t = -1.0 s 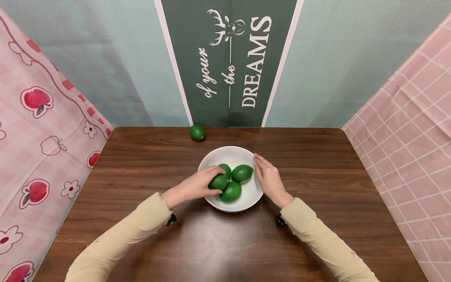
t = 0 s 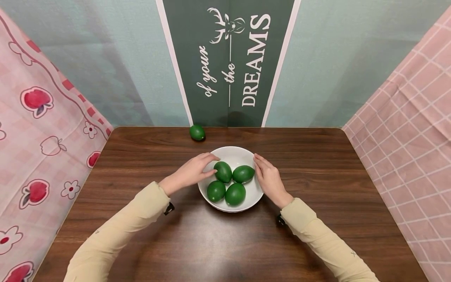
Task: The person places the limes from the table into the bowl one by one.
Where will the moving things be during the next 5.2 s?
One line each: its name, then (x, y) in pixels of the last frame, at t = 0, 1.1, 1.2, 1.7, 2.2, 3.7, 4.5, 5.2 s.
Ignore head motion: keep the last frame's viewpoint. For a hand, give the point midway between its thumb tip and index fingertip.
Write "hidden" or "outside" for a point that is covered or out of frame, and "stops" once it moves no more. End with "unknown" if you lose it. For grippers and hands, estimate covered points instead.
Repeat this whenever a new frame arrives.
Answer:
left hand: (222, 167) (215, 148) (214, 147) (212, 140) (210, 135) (203, 130) (203, 132) (202, 135)

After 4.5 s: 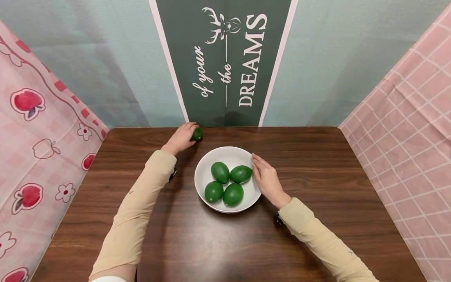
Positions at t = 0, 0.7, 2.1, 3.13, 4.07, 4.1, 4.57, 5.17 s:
green lime: (197, 134) (197, 136) (196, 142) (199, 148) (202, 145) (202, 145) (203, 142) (208, 142)
left hand: (199, 133) (199, 135) (200, 142) (204, 150) (206, 146) (206, 146) (209, 142) (215, 142)

